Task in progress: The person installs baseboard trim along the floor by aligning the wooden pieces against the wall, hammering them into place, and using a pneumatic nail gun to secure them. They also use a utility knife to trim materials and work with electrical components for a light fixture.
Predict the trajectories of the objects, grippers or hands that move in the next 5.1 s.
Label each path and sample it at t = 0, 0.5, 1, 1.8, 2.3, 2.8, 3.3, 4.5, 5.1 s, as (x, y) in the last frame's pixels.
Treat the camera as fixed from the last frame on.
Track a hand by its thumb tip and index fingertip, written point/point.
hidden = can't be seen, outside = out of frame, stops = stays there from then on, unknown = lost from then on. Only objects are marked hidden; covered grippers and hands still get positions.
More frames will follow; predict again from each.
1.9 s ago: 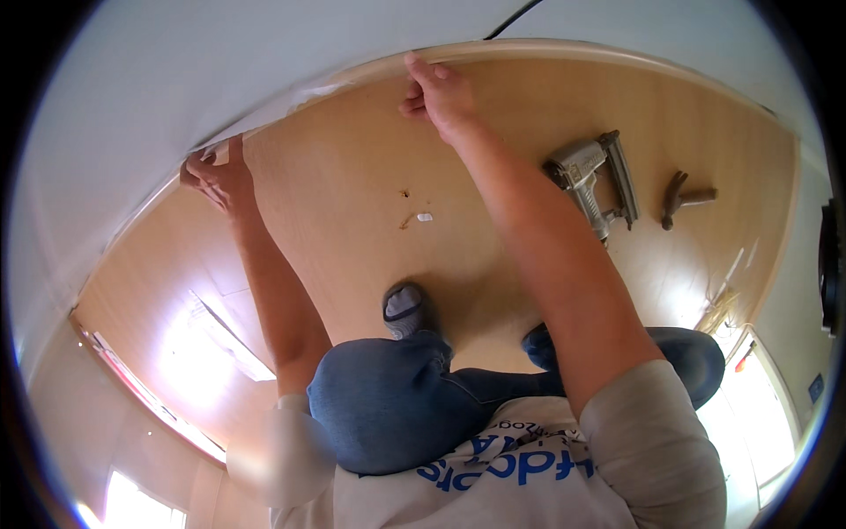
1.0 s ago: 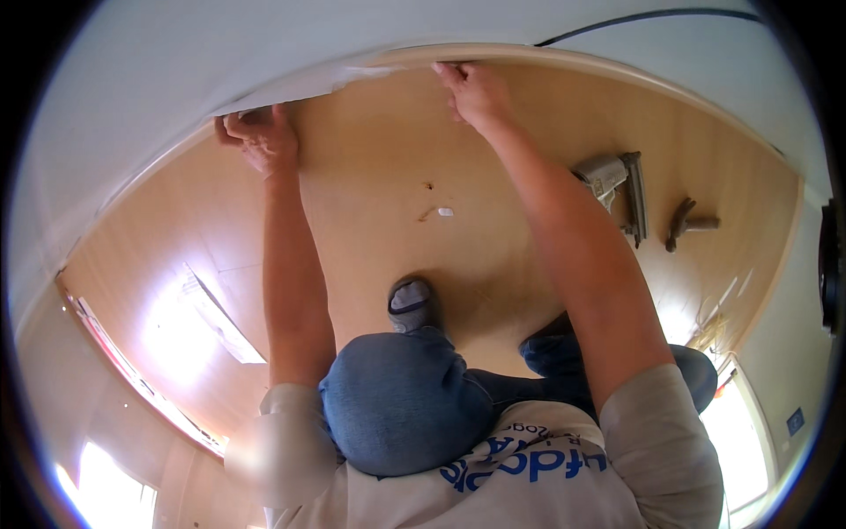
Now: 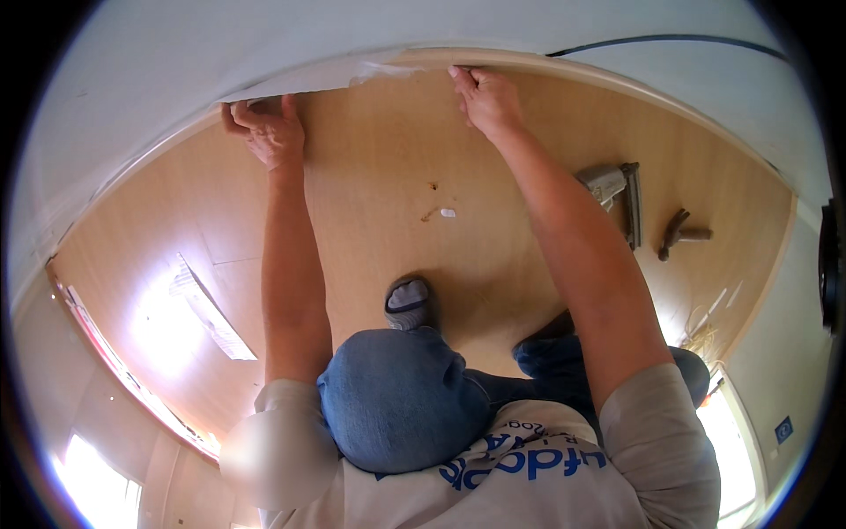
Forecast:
silver pneumatic nail gun: (613, 193) (613, 193) (613, 193) (605, 199) (564, 196) (461, 145) (465, 136) (478, 164) (442, 135)
long wooden baseboard strip: (410, 60) (409, 59) (407, 57) (408, 67) (387, 62) (391, 56) (397, 60) stops
right hand: (450, 70)/(459, 95) (450, 69)/(461, 98) (452, 79)/(461, 96) (587, 223)/(622, 201) (575, 203)/(564, 191) (470, 161)/(477, 140) (473, 154)/(476, 130) (490, 191)/(486, 165) (457, 181)/(441, 133)

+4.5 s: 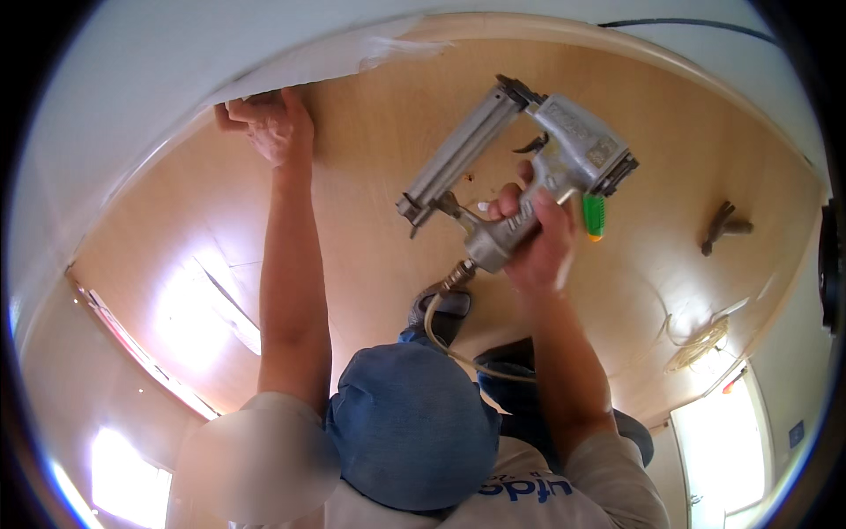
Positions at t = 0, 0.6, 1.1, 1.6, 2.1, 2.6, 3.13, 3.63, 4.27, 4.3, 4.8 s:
silver pneumatic nail gun: (529, 159) (484, 121) (493, 107) (498, 141) (491, 118) (496, 115) (494, 115) (496, 116) (523, 180) stops
long wooden baseboard strip: (426, 30) (419, 32) (424, 36) (425, 36) (425, 35) (424, 35) (424, 36) (420, 34) (368, 44) stops
left hand: (292, 83)/(243, 87) (306, 74)/(245, 87) (306, 73)/(247, 86) (299, 76)/(243, 86) (294, 80)/(243, 89) (292, 79)/(242, 87) (288, 88)/(243, 89) (285, 83)/(242, 91) (341, 74)/(319, 56) (345, 73)/(333, 52) (398, 49)/(431, 26)
right hand: (542, 192)/(535, 157) (501, 175)/(480, 118) (504, 163)/(490, 105) (538, 166)/(524, 132) (531, 128)/(514, 115) (533, 125)/(518, 113) (532, 126)/(516, 114) (534, 128)/(521, 113) (545, 185)/(543, 170) stops

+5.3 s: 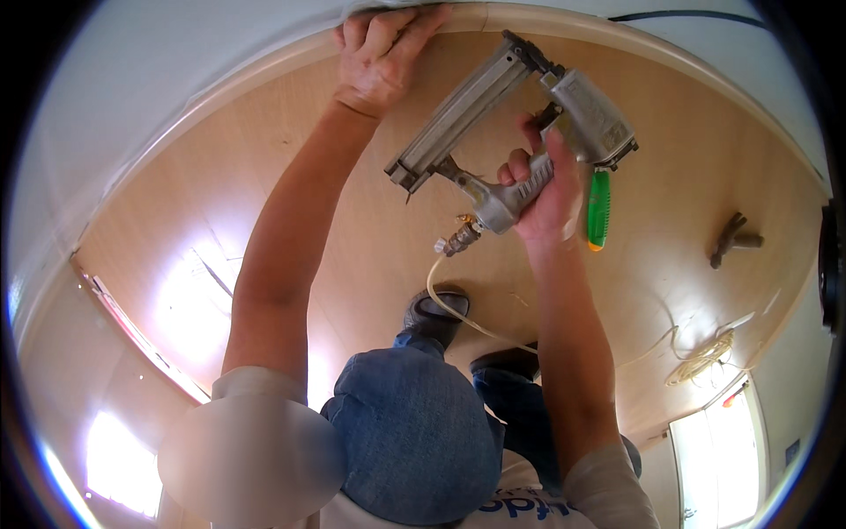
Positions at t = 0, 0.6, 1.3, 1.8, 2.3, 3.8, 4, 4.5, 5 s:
silver pneumatic nail gun: (524, 126) (514, 115) (508, 113) (505, 114) (536, 150) (535, 205) (562, 199) (529, 100) (511, 130)
long wooden baseboard strip: (364, 32) (361, 37) (351, 38) (341, 44) (333, 44) (336, 42) (327, 47) (334, 48) (331, 53)
left hand: (421, 38)/(440, 14) (426, 41)/(445, 17) (429, 35)/(446, 12) (432, 37)/(448, 16) (428, 25)/(447, 11) (214, 93)/(232, 92) (212, 97)/(231, 95) (217, 92)/(237, 95) (216, 93)/(236, 100)
right hand: (557, 136)/(543, 121) (543, 123)/(533, 111) (540, 122)/(530, 108) (540, 120)/(527, 113) (565, 159)/(551, 145) (559, 213)/(553, 214) (547, 242)/(547, 217) (548, 156)/(524, 110) (505, 34)/(539, 45)

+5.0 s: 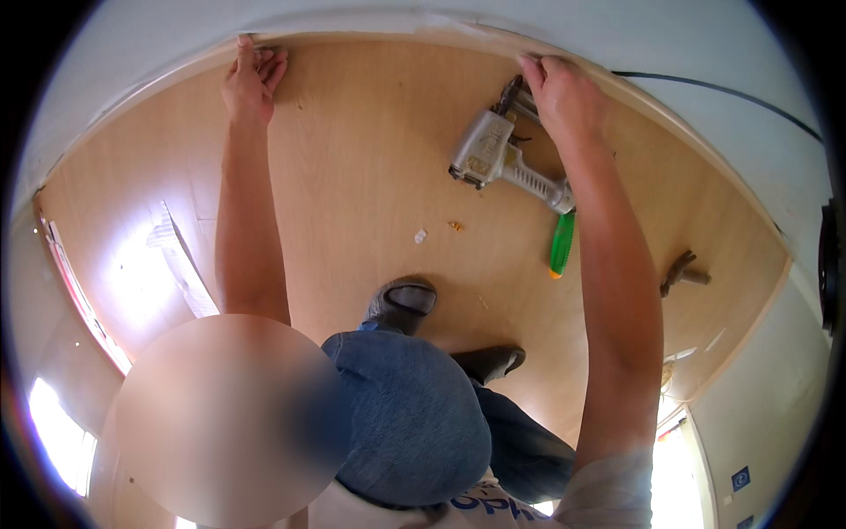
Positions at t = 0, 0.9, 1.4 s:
silver pneumatic nail gun: (509, 143) (509, 143) (520, 172)
right hand: (524, 62)/(547, 78) (546, 122)/(554, 102) (516, 216)/(536, 169)

